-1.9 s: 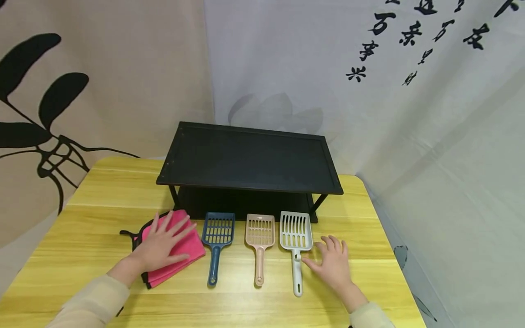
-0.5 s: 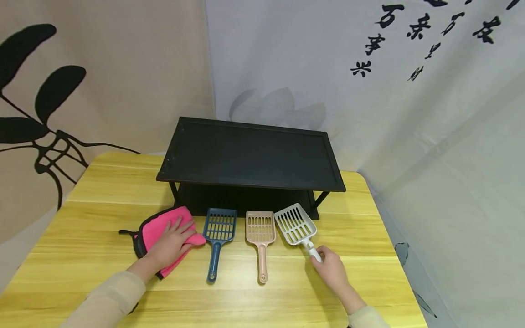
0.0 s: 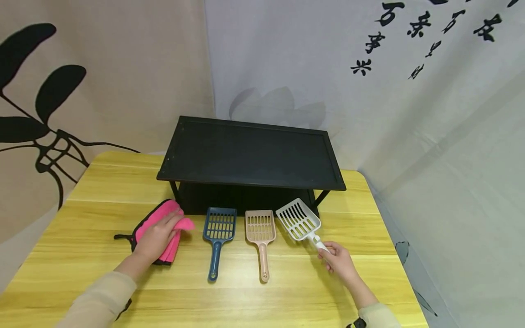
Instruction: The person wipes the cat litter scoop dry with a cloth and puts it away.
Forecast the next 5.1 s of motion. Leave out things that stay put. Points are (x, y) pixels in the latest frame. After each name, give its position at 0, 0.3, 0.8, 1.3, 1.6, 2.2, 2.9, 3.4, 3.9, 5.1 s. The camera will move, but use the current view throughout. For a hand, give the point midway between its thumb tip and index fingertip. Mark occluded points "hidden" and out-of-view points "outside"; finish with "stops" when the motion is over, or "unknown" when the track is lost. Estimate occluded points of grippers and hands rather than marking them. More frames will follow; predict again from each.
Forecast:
pink cloth with black trim: (162, 231) (163, 225) (171, 222) (184, 221) (201, 221) (221, 232) (220, 236) (202, 219) (220, 220) (212, 225)
white litter scoop: (304, 228) (300, 227) (291, 226) (274, 229) (261, 230) (251, 235) (248, 231) (246, 231) (247, 236) (243, 243)
left hand: (177, 222) (172, 217) (178, 214) (190, 216) (209, 218) (242, 232) (235, 233) (214, 212) (230, 216) (225, 216)
right hand: (314, 247) (311, 247) (304, 245) (289, 247) (278, 249) (263, 249) (262, 247) (265, 247) (263, 250) (262, 254)

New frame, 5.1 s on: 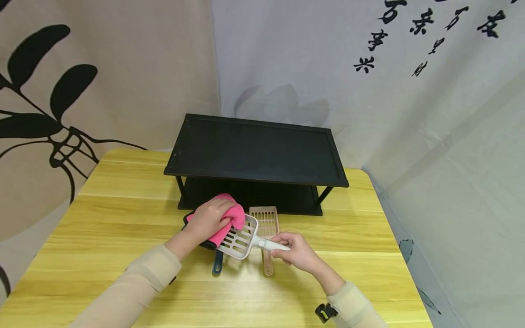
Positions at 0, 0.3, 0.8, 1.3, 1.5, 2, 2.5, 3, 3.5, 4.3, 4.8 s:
pink cloth with black trim: (217, 220) (214, 217) (198, 214) (211, 217) (218, 220) (212, 217) (207, 208) (226, 227) (222, 218) (205, 205) (227, 220)
white litter scoop: (247, 238) (248, 237) (261, 228) (254, 227) (252, 228) (251, 230) (255, 225) (255, 236) (250, 231) (253, 230) (252, 237)
left hand: (229, 211) (221, 205) (201, 198) (219, 207) (230, 214) (221, 210) (210, 200) (240, 226) (230, 215) (205, 194) (233, 210)
right hand: (265, 249) (267, 248) (279, 245) (269, 242) (264, 242) (265, 243) (268, 242) (259, 247) (261, 248) (272, 245) (272, 242)

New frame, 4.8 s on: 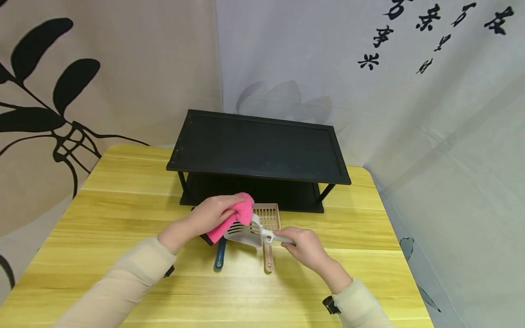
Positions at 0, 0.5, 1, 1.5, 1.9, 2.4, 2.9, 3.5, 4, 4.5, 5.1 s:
pink cloth with black trim: (230, 216) (220, 212) (206, 213) (197, 211) (187, 211) (183, 212) (176, 208) stops
white litter scoop: (253, 233) (260, 230) (267, 228) (271, 223) (275, 217) (282, 200) (298, 174) (309, 166) (310, 163) (311, 163) (313, 153)
left hand: (235, 206) (225, 204) (207, 195) (192, 194) (181, 192) (173, 193) (164, 189) stops
right hand: (274, 239) (281, 238) (289, 237) (293, 235) (297, 229) (305, 215) (314, 197) (322, 185) (317, 185) (322, 199) (316, 185)

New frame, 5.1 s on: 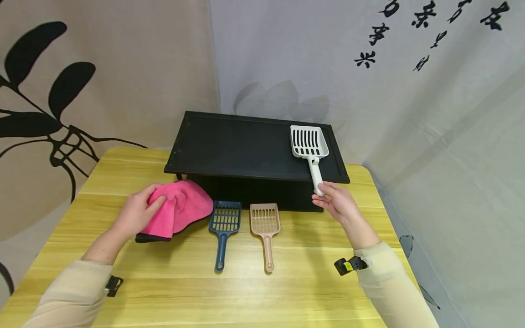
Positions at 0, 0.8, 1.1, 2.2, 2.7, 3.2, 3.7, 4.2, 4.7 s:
pink cloth with black trim: (176, 209) (177, 209) (176, 209) (179, 209) (179, 211) (179, 210) (178, 211) (183, 210) (206, 213)
beige-pink litter scoop: (266, 231) (266, 231) (266, 231) (266, 231) (266, 231) (269, 230) (274, 227) (274, 226) (255, 230)
left hand: (161, 192) (162, 192) (163, 192) (165, 192) (165, 192) (162, 193) (163, 193) (172, 187) (208, 196)
right hand: (314, 184) (314, 184) (315, 181) (282, 230) (269, 238) (264, 241) (278, 236) (280, 234) (262, 236)

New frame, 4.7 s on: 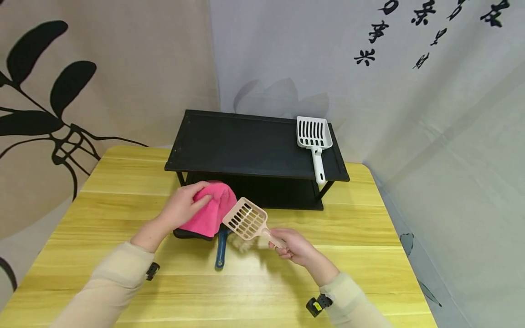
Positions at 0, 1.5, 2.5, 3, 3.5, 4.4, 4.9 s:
pink cloth with black trim: (207, 210) (226, 216) (237, 214) (231, 216) (229, 216) (213, 207) (218, 206)
beige-pink litter scoop: (253, 224) (255, 223) (255, 227) (253, 232) (252, 232) (259, 224) (266, 218)
left hand: (208, 194) (236, 221) (246, 214) (245, 212) (237, 209) (212, 191) (218, 192)

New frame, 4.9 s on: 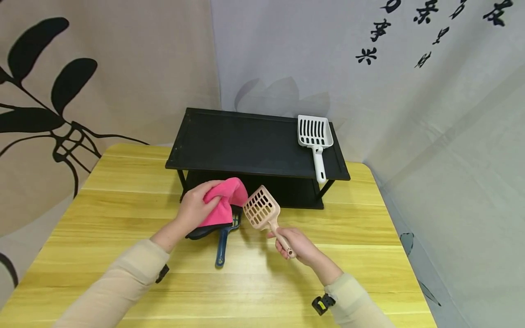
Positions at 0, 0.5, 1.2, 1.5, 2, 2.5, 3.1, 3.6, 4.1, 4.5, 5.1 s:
pink cloth with black trim: (218, 204) (235, 211) (220, 208) (221, 205) (231, 218) (223, 219) (217, 207) (212, 200) (200, 197) (197, 198) (196, 199)
beige-pink litter scoop: (267, 217) (258, 223) (254, 222) (257, 225) (256, 235) (261, 227) (271, 223) (276, 215) (277, 197) (278, 180) (277, 166)
left hand: (219, 191) (244, 206) (225, 192) (219, 190) (238, 207) (236, 208) (219, 191) (207, 186) (193, 181) (189, 181) (188, 182)
right hand: (267, 233) (256, 236) (259, 239) (268, 240) (269, 242) (277, 234) (285, 233) (292, 225) (292, 210) (291, 196) (286, 177)

